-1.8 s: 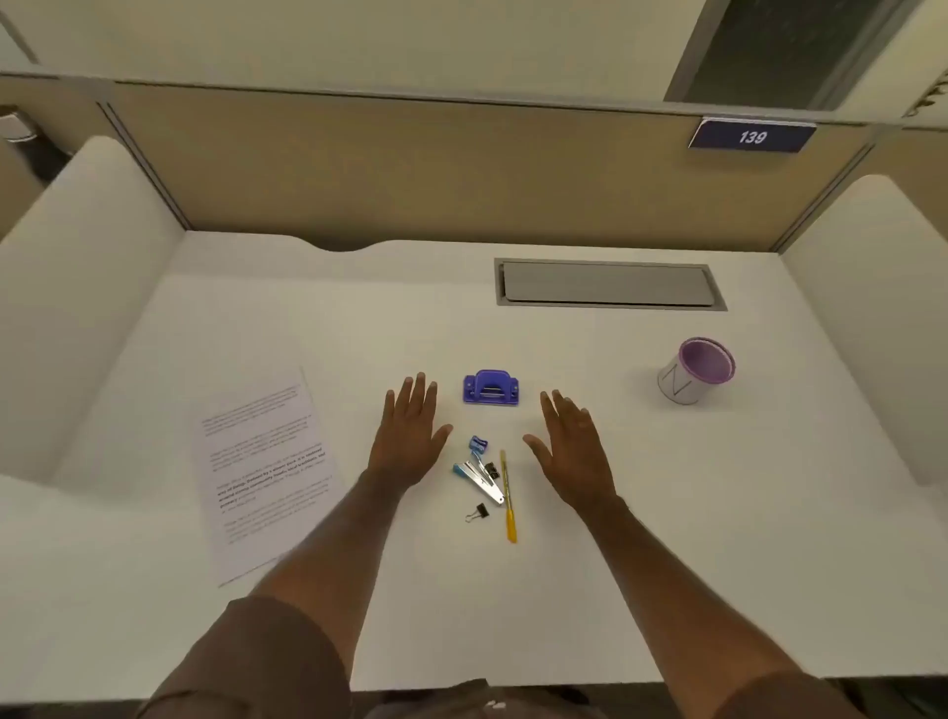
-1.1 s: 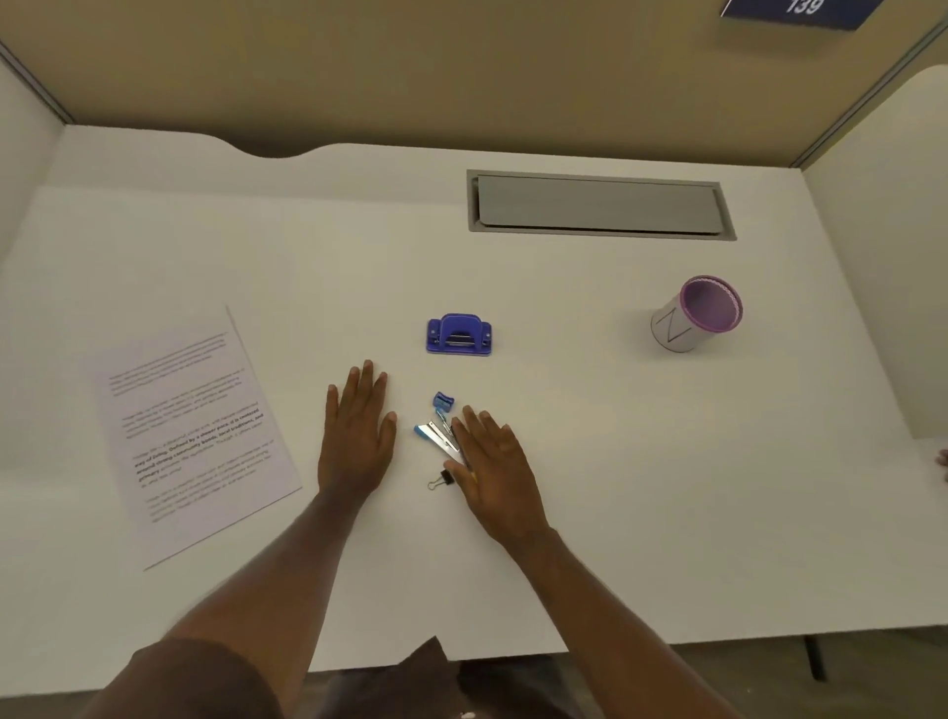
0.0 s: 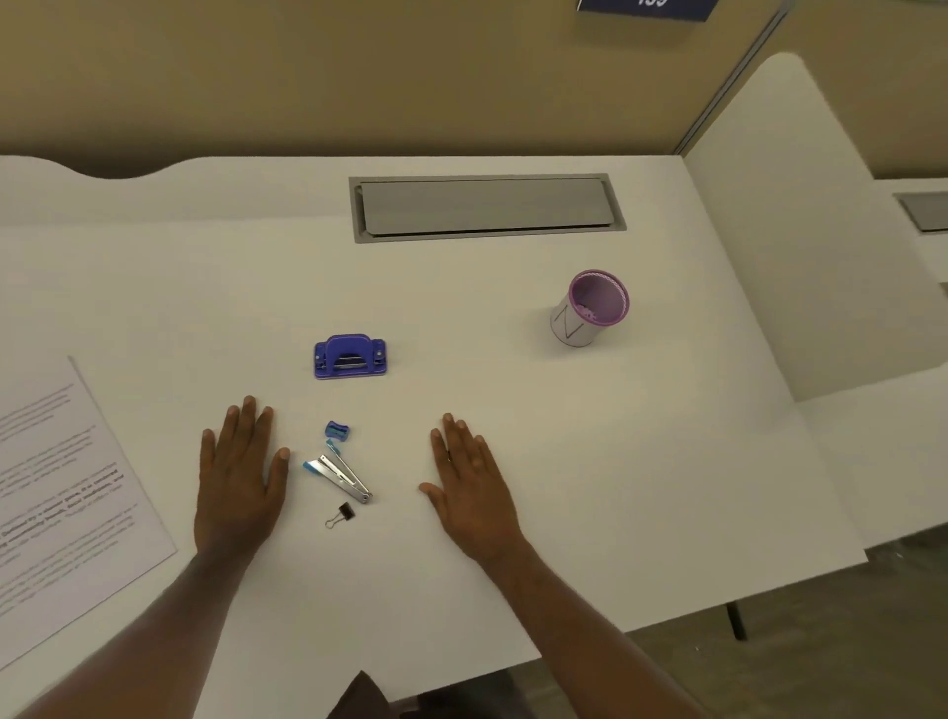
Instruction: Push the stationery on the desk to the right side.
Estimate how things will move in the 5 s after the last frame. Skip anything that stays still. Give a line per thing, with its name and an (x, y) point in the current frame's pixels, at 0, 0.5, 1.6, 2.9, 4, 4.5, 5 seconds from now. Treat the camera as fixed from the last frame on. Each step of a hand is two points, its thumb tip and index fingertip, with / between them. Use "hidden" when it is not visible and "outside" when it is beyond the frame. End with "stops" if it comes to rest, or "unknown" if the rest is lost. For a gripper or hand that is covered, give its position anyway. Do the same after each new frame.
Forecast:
silver and blue stapler: (341, 474) (341, 474) (341, 474) (572, 398) hidden (592, 430) (592, 430)
small blue pencil sharpener: (336, 430) (336, 430) (336, 430) (563, 356) (605, 383) stops
right hand: (427, 480)/(439, 434) (580, 429)/(597, 387) (361, 470)/(364, 418) (560, 408)/(581, 370) (553, 414)/(568, 375) (306, 549)/(311, 484) (482, 451)/(511, 403)

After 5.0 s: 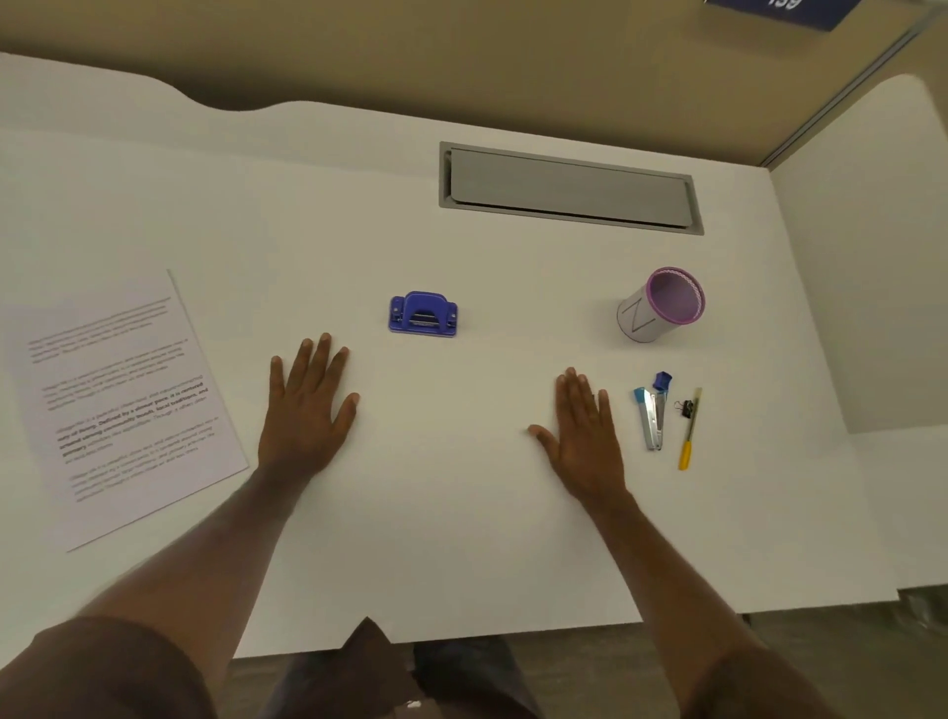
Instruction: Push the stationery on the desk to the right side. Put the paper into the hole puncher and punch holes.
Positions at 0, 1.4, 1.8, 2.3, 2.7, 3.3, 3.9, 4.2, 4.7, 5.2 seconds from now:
printed paper sheets: (126, 406) (126, 406) (126, 406) (126, 406) (126, 406) (122, 400) (125, 399) (129, 397) (132, 397) (172, 343)
left hand: (349, 394)/(337, 351) (304, 395)/(289, 337) (111, 395)/(64, 343) (98, 400)/(38, 368) (102, 402)/(48, 371) (99, 401)/(50, 371) (99, 402)/(49, 371) (99, 402)/(51, 372) (5, 403)/outside outside/(1, 392)
right hand: (536, 424)/(568, 385) (400, 409)/(415, 361) (286, 402)/(298, 351) (172, 388)/(193, 333) (188, 342)/(214, 310) (178, 321)/(179, 340) (156, 337)/(167, 343) (166, 353)/(198, 359) (181, 356)/(186, 358) (240, 321)/(247, 320)

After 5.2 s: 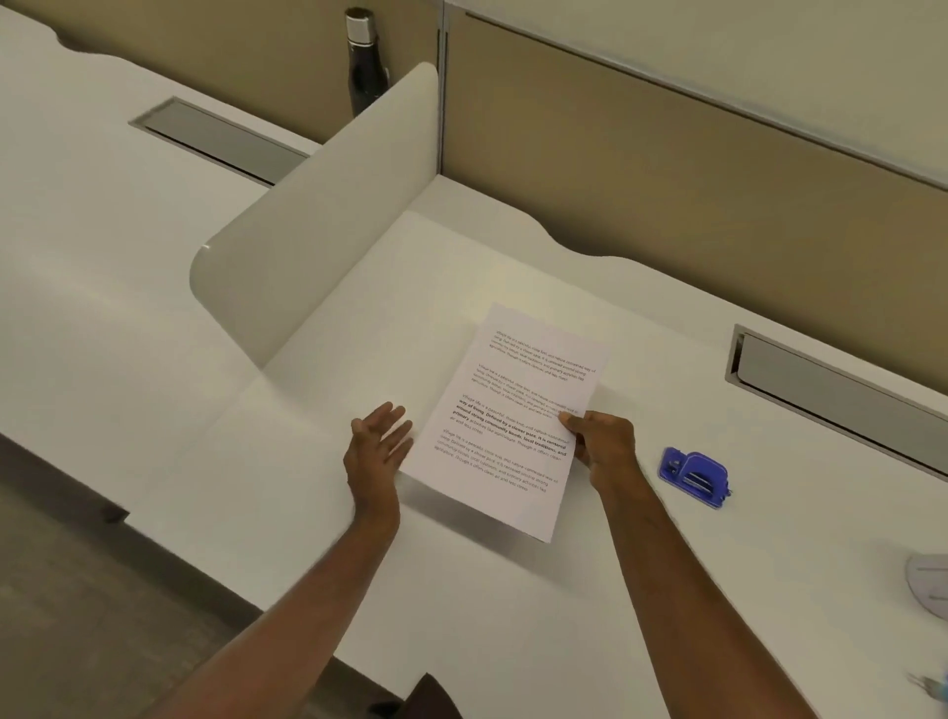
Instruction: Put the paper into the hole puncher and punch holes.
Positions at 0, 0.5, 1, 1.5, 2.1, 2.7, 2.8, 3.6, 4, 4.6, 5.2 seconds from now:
printed paper sheets: (508, 420) (612, 418) (656, 473) (646, 498) (620, 513) (644, 555) (648, 555) (649, 544) (648, 537) (663, 540) (674, 544)
left hand: (356, 418)/(394, 407) (535, 432)/(537, 432) (576, 470)/(572, 464) (567, 481)/(570, 475) (548, 461)/(550, 459) (588, 493)/(587, 500) (595, 492)/(594, 502) (600, 477)/(595, 485) (602, 472)/(594, 481) (613, 471)/(606, 480) (604, 454)/(586, 466)
right hand: (559, 423)/(563, 423) (657, 443)/(659, 447) (709, 509)/(713, 503) (750, 542)/(753, 535) (754, 560)/(742, 550) (756, 594)/(754, 594) (759, 599)/(758, 599) (757, 594)/(761, 595) (755, 587)/(762, 590) (769, 584)/(777, 587) (780, 591)/(784, 593)

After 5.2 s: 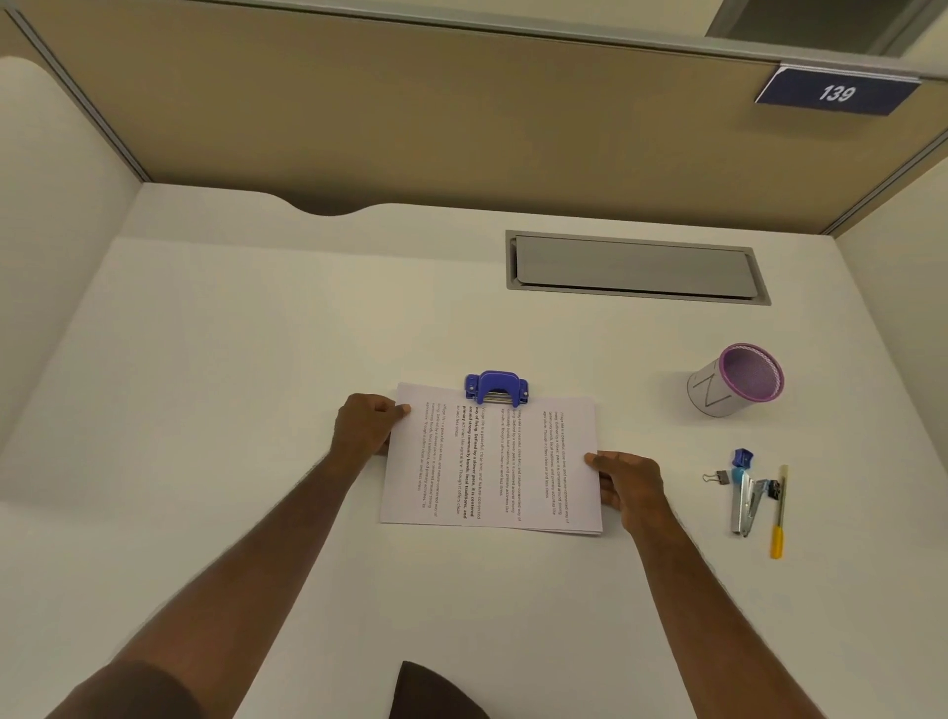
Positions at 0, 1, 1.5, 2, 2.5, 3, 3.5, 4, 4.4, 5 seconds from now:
left hand: (406, 409)/(395, 427) (383, 386)/(394, 389) (447, 343)/(441, 320) (549, 332)/(519, 303) (548, 338)/(517, 307) (548, 342)/(513, 300) (546, 345)/(510, 301) (549, 342)/(512, 296) (552, 339)/(517, 290) (555, 339)/(520, 288)
right hand: (585, 459)/(589, 459) (568, 436)/(584, 408) (542, 434)/(574, 397) stops

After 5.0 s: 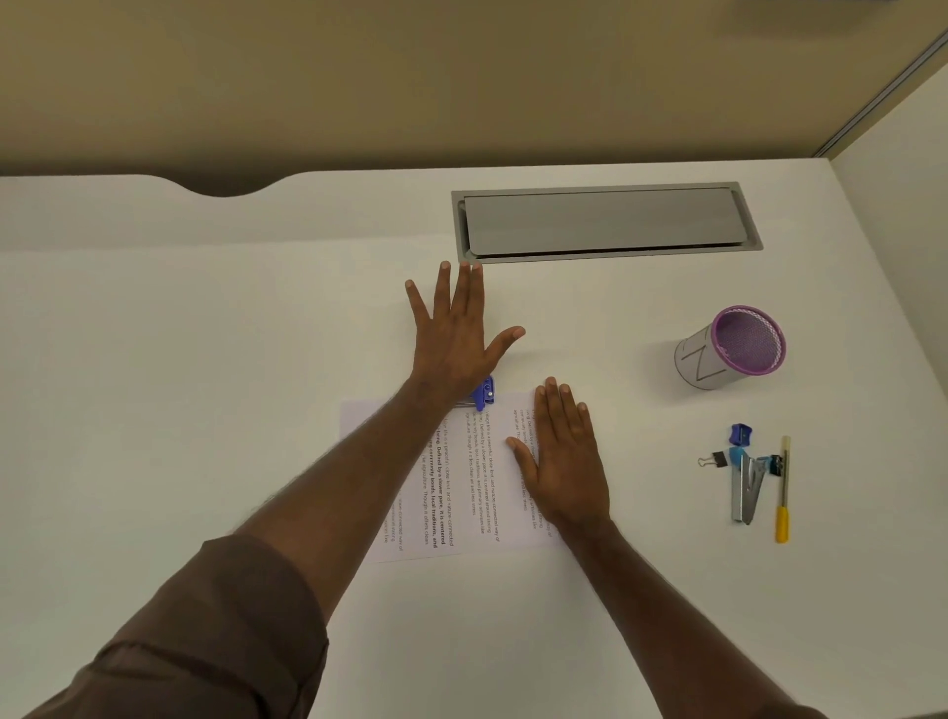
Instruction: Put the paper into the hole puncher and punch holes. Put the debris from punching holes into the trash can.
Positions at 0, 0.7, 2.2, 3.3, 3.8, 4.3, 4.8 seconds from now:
printed paper sheets: (455, 474) (455, 474) (466, 477) (465, 500) (523, 498) (502, 469) (499, 480)
left hand: (518, 327)/(473, 266) (422, 485)/(386, 429) (419, 486)/(385, 436) (324, 471)/(285, 428) (430, 444)/(400, 350) (470, 444)/(473, 418) (454, 476)/(453, 443)
right hand: (514, 436)/(545, 388) (543, 429)/(555, 383) (555, 473)/(569, 496) (560, 507)/(565, 514) (627, 446)/(644, 463) (550, 431)/(555, 429) (566, 500)/(568, 462)

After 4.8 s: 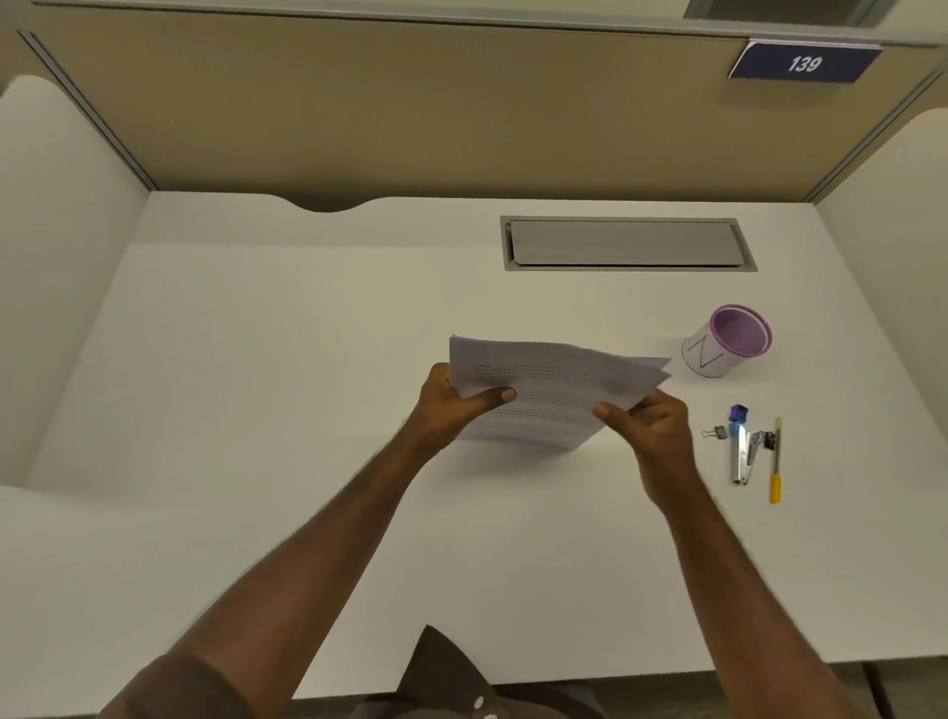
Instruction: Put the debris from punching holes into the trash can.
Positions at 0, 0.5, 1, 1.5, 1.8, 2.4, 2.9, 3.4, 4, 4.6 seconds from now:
printed paper sheets: (545, 394) (544, 404) (534, 413) (521, 358) (478, 381) (349, 426) (291, 433) stops
left hand: (513, 389)/(514, 363) (510, 400)/(508, 373) (499, 414)/(494, 376) (489, 373)/(477, 354) (447, 381)/(441, 373) (300, 417)/(280, 446) (240, 426)/(210, 457) (225, 425)/(219, 456) (207, 444)/(216, 452) (424, 420)/(424, 399)
right hand: (594, 407)/(596, 378) (568, 413)/(579, 386) (546, 431)/(570, 396) (546, 401)/(553, 383) (508, 410)/(511, 405) (385, 439)/(389, 432) (329, 445)/(335, 439) (337, 417)/(344, 441) (396, 400)/(389, 429) (548, 438)/(529, 436)

